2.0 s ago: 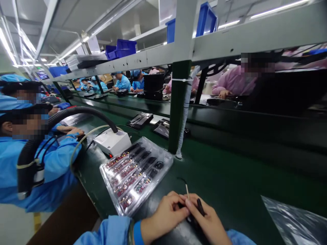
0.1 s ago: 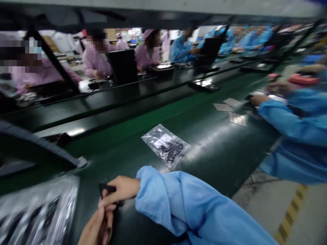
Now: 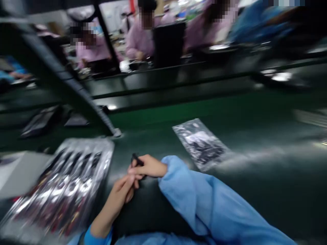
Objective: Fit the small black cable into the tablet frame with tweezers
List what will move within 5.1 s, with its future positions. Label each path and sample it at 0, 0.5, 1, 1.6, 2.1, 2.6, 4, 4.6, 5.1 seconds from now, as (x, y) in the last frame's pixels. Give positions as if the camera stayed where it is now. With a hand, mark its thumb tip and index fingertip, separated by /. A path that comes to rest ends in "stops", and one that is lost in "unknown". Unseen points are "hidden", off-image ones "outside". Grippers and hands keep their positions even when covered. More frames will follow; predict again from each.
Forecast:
small black cable: (132, 162) (128, 163) (123, 170) (117, 173) hidden hidden (119, 169) (123, 164) (123, 165)
black tweezers: (138, 161) (139, 169) (132, 190) (118, 180) outside outside (143, 172) (140, 166) (136, 162)
left hand: (135, 176)/(139, 185) (130, 173)/(134, 180) (129, 179)/(135, 177) (118, 175)/(127, 174) (111, 176)/(119, 168) (120, 188)/(122, 180) (130, 170)/(133, 172) (132, 169)/(134, 173) unknown
right hand: (126, 173)/(133, 173) (131, 169)/(130, 170) (131, 178)/(126, 176) (106, 163)/(93, 161) outside outside (136, 171)/(131, 170) (132, 169)/(129, 168) (132, 165)/(127, 165)

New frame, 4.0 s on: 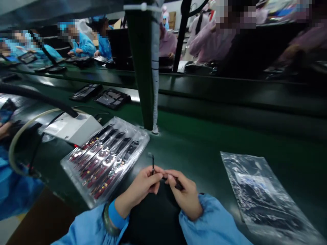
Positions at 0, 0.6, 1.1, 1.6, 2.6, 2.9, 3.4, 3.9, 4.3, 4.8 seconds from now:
black tweezers: (176, 182) (172, 173) (169, 166) (170, 168) (165, 174) (165, 176) (163, 177) stops
right hand: (168, 176)/(164, 173) (164, 171)/(159, 168) (164, 167)/(159, 163) (163, 166)/(159, 165) (165, 176)/(157, 166) (163, 176)/(157, 167) (163, 179)/(157, 167) (163, 180)/(157, 166) stops

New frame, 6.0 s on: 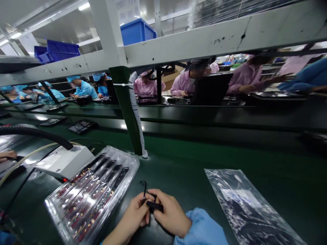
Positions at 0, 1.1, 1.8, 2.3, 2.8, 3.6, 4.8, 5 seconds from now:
right hand: (155, 209)/(146, 193) (156, 212)/(146, 195) (154, 212)/(146, 194) (155, 212)/(146, 194) (156, 213)/(146, 196) (158, 216)/(146, 199) stops

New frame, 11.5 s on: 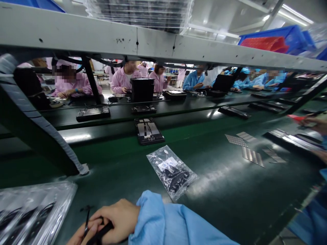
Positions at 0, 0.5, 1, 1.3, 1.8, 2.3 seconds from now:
small black cable: hidden hidden (88, 217) (86, 222) (85, 224) (87, 219)
black tweezers: (101, 233) (102, 235) (103, 234) (109, 236) (106, 237) (105, 235)
right hand: outside/(87, 221) outside/(87, 220) (102, 244)/(89, 221) (111, 238)/(88, 230) (110, 240)/(87, 233) (106, 242)/(88, 226)

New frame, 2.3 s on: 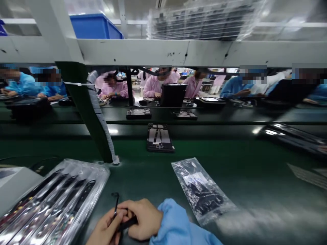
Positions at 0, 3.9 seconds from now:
black tweezers: (128, 223) (237, 232)
left hand: (124, 209)/(125, 220) (126, 222)/(133, 214)
right hand: (129, 230)/(116, 208) (218, 224)/(215, 222)

